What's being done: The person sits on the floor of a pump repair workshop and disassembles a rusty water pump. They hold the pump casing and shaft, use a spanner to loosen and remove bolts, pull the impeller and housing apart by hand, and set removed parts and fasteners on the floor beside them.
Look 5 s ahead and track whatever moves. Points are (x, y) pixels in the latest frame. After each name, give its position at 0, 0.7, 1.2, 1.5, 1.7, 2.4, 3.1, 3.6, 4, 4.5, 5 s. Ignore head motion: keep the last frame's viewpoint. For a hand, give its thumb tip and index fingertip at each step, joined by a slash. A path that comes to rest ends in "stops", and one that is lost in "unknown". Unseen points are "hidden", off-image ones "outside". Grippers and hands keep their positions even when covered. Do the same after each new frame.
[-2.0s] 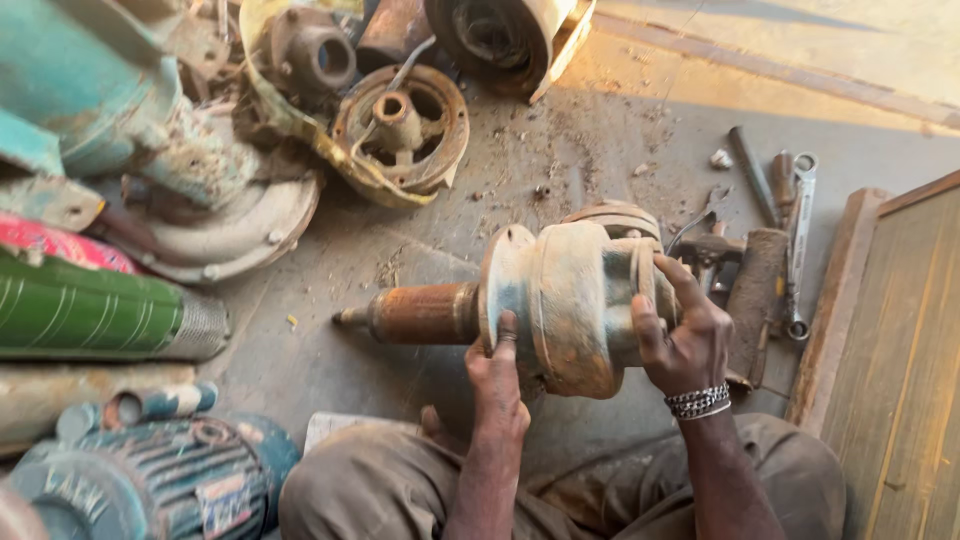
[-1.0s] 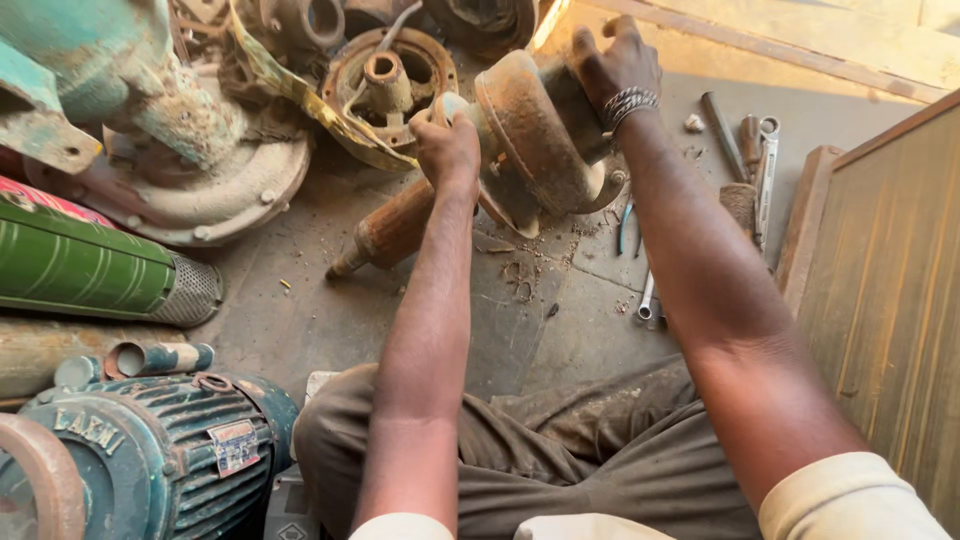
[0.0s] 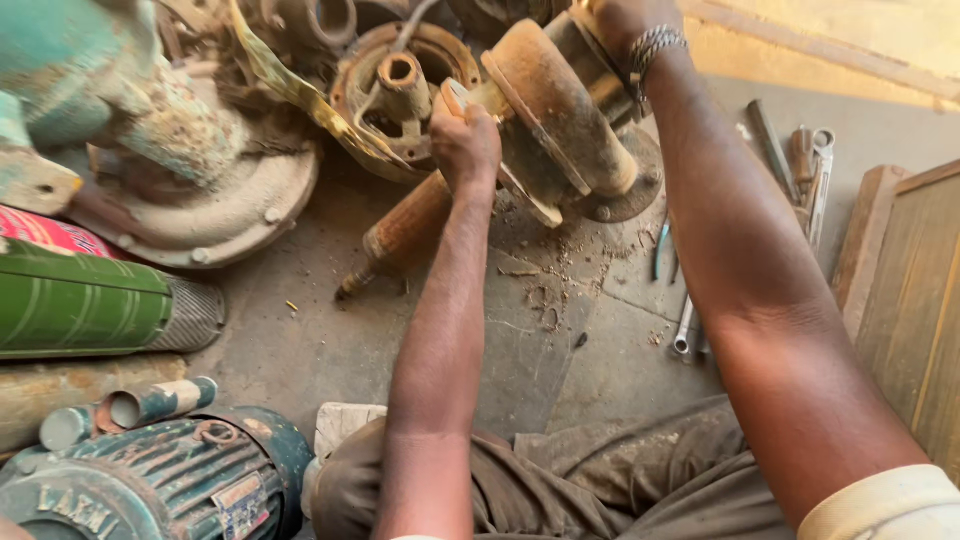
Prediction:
rusty pump casing with rotor shaft: (528, 138) (526, 141) (556, 209) (559, 199) (555, 199) (560, 191) (539, 199) (549, 194) (549, 182) (544, 172) (541, 137)
silver combination spanner: (689, 312) (689, 312) (689, 312) (689, 312) (689, 312) (689, 312) (689, 312) (700, 266) (703, 271) (693, 271) (720, 192)
left hand: (469, 109)/(457, 102) (469, 119)/(437, 96) (498, 127)/(470, 112) (506, 140)/(484, 123) (501, 156)/(487, 134) (516, 144)/(510, 112) (481, 134)/(492, 112) (528, 176)/(508, 146) (524, 190)/(490, 169) (524, 172)/(515, 171) (535, 135)/(518, 134)
right hand: outside/(607, 3) (589, 28)/(607, 9) (622, 89)/(643, 104) (623, 83)/(646, 102) (603, 71)/(631, 81) (627, 63)/(654, 79) (689, 208)/(696, 207) (649, 284)/(656, 253) (659, 269)/(673, 263) (688, 252)/(676, 257) (688, 194)/(696, 190)

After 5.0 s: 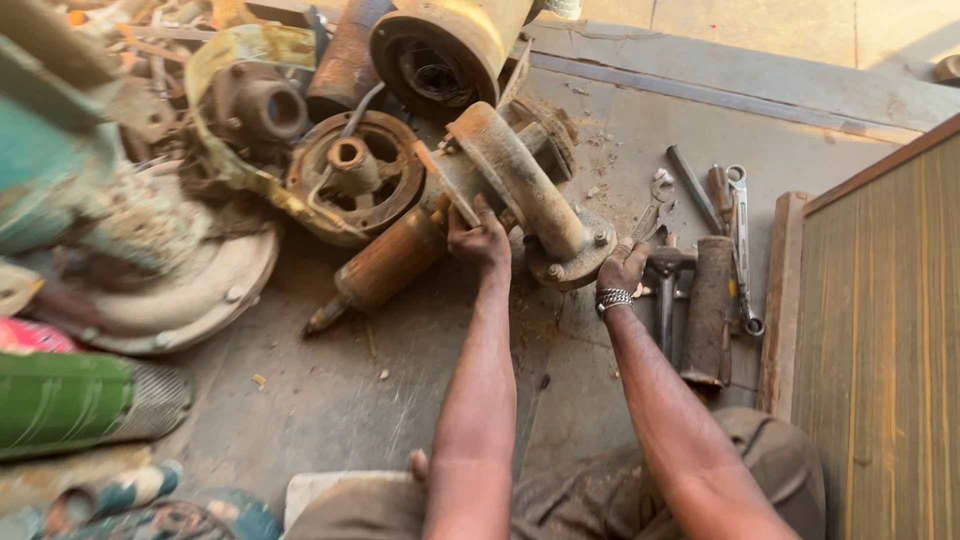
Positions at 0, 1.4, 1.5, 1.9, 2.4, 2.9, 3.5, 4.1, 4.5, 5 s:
rusty pump casing with rotor shaft: (487, 195) (479, 204) (482, 194) (499, 199) (496, 203) (482, 202) (495, 208) (500, 211) (487, 207) (495, 214)
silver combination spanner: (645, 229) hidden hidden (487, 253) (482, 235) (462, 247) (468, 240) (454, 242) (398, 214) (422, 291)
left hand: (479, 195)/(465, 195) (524, 226)/(474, 189) (536, 219)/(487, 184) (546, 222)/(504, 194) (537, 215)/(493, 185) (536, 199)/(500, 171) (546, 214)/(486, 177) (535, 207)/(485, 179) (526, 215)/(489, 186) (565, 256)/(462, 194)
right hand: (629, 233)/(636, 228) (495, 204)/(528, 200) (494, 199)/(525, 201) (681, 344)/(711, 314) (530, 223)/(574, 164) (486, 93)/(527, 29) (532, 232)/(569, 178) (625, 270)/(643, 233) (500, 192)/(511, 176) (631, 222)/(604, 236)

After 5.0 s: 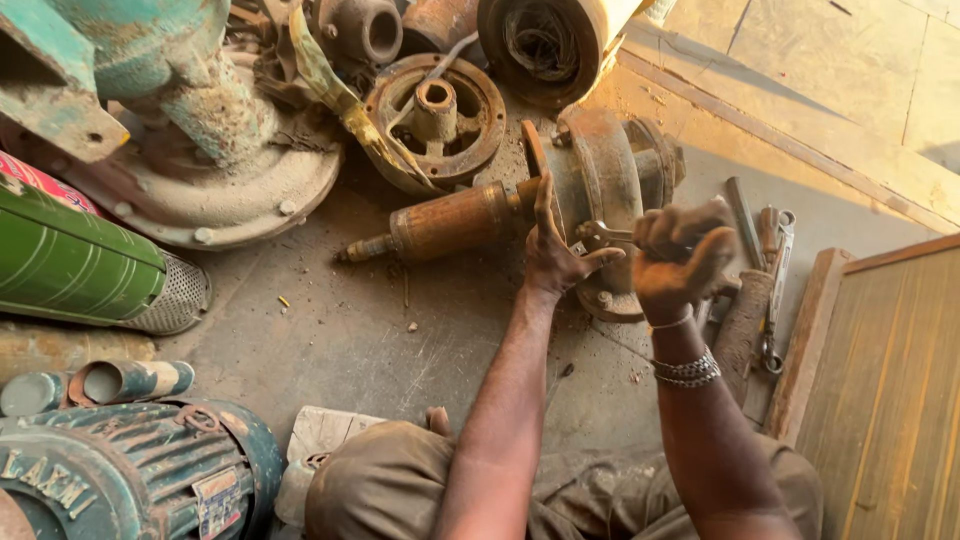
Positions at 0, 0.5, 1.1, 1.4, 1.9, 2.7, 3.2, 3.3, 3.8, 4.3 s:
silver combination spanner: (624, 237) (608, 238) (614, 201) (624, 208) (616, 177) (615, 151) (636, 258) (632, 266) (621, 261) (611, 259)
left hand: (628, 254)/(543, 167) (628, 241)/(549, 167) (616, 213)/(580, 184) (612, 220)/(573, 173) (609, 214)/(566, 174) (576, 209)/(526, 170) (551, 203)/(531, 169) (553, 205)/(532, 169) (608, 252)/(563, 190) (603, 248)/(582, 192)
right hand: (731, 234)/(689, 242) (680, 224)/(653, 244) (665, 181)/(653, 181) (632, 214)/(696, 184) (658, 150)/(744, 97) (629, 74)/(606, 115) (678, 271)/(638, 270) (660, 287)/(628, 281) (643, 274)/(614, 273) (784, 428)/(761, 375)

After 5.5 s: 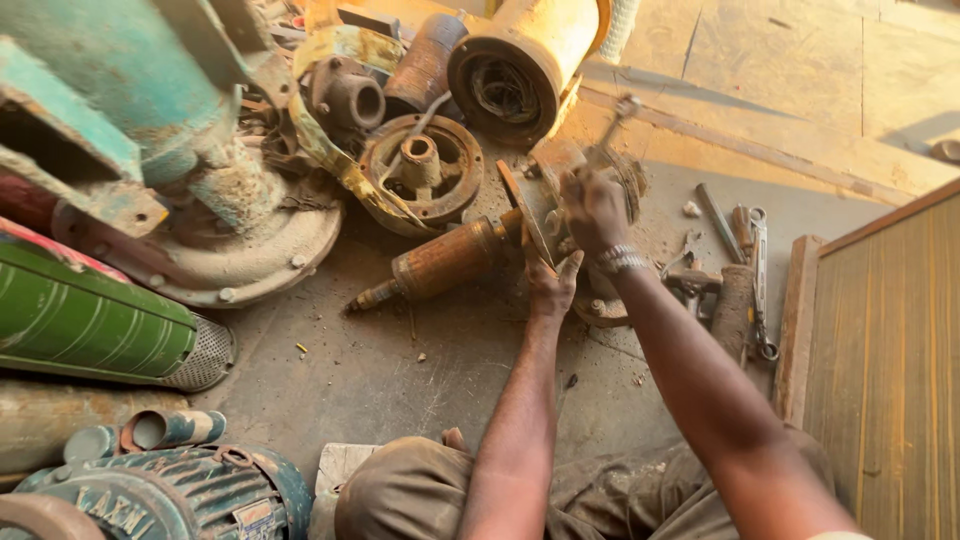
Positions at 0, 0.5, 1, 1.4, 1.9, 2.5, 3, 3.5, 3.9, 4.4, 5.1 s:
silver combination spanner: (598, 154) (614, 297) (613, 297) (634, 288) (605, 185) (618, 219) (614, 296) (638, 252) (594, 263) (597, 298) (605, 302)
left hand: (585, 245)/(522, 210) (571, 236)/(553, 221) (575, 242)/(557, 227) (569, 247)/(558, 223) (564, 254)/(551, 220) (569, 242)/(550, 218) (572, 242)/(552, 226) (567, 246)/(555, 232) (568, 243)/(552, 231) (567, 253)/(546, 238) (564, 253)/(554, 238)
right hand: (563, 181)/(567, 203) (584, 276)/(588, 275) (581, 274)/(586, 274) (598, 261)/(599, 265) (585, 214)/(588, 219) (582, 234)/(581, 232) (584, 273)/(589, 274) (589, 229)/(586, 235) (564, 240)/(566, 239) (572, 273)/(575, 274) (580, 270)/(584, 271)

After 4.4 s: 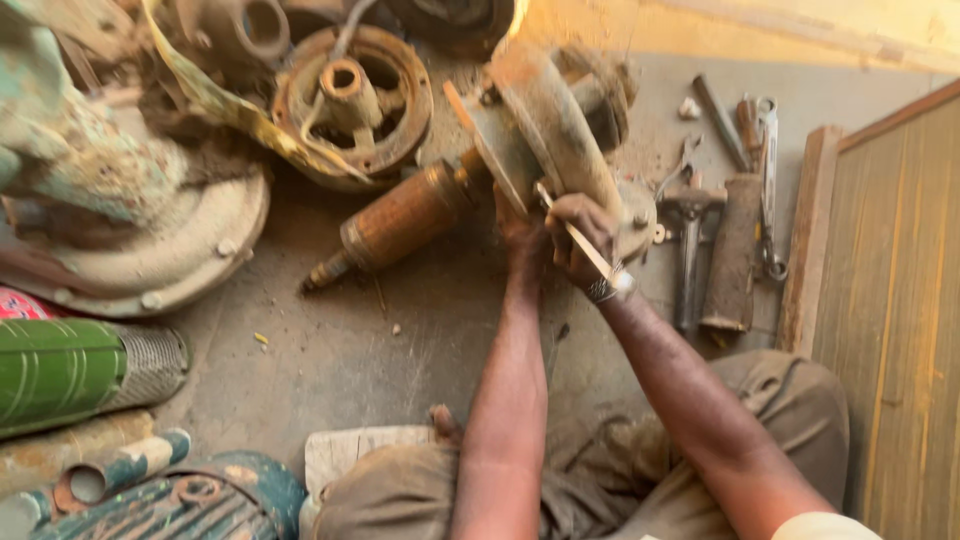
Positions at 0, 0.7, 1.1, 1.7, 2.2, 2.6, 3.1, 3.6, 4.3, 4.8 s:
silver combination spanner: (583, 241) (594, 245) (627, 154) (611, 220) (618, 223) (607, 114) (634, 106) (644, 97) (640, 97) (635, 104)
left hand: (545, 186)/(520, 170) (542, 186)/(529, 169) (541, 183)/(535, 168) (541, 175)/(536, 162) (542, 178)/(533, 161) (542, 185)/(535, 162) (545, 174)/(533, 162) (540, 168)/(527, 174) (522, 173)/(506, 182) (528, 183)/(522, 191)
right hand: (552, 215)/(556, 216) (561, 210)/(566, 211) (569, 153)/(567, 151) (572, 192)/(572, 196) (577, 196)/(576, 197) (563, 137)/(562, 139) (588, 106)/(576, 115) (601, 76)/(587, 83) (593, 74)/(580, 81) (587, 79)/(578, 82)

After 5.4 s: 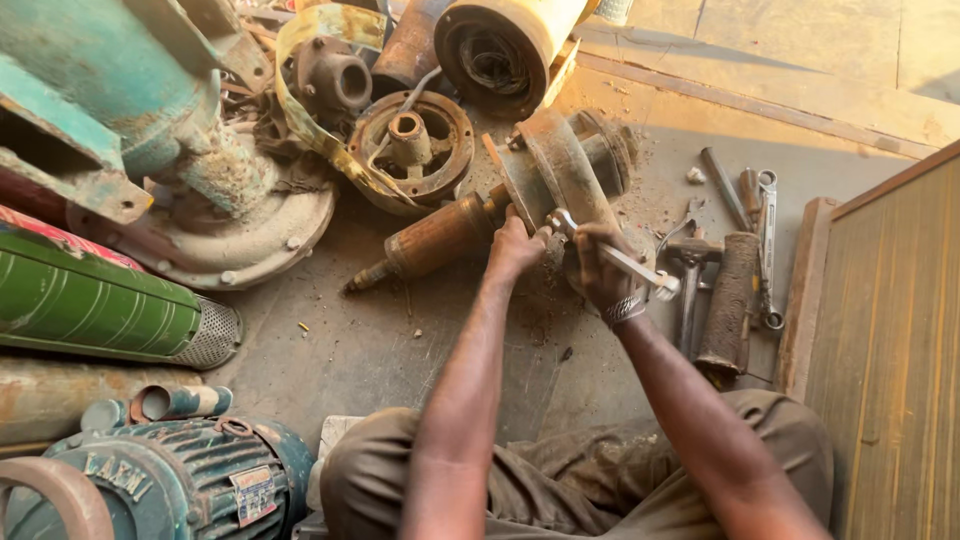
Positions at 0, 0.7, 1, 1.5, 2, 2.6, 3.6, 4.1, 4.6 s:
silver combination spanner: (617, 256) (606, 190) (637, 224) (602, 259) (616, 253) (622, 191) (601, 265) (599, 247) (614, 256)
left hand: (549, 225)/(525, 215) (552, 212)/(521, 207) (552, 199)/(527, 200) (548, 200)/(531, 190) stops
right hand: (583, 225)/(584, 221) (565, 204)/(568, 206) (587, 206)/(586, 207) (566, 233)/(568, 229) (578, 233)/(583, 232) (571, 193)/(572, 196) (571, 240)/(575, 239) (563, 226)/(566, 223) (578, 238)/(582, 236)

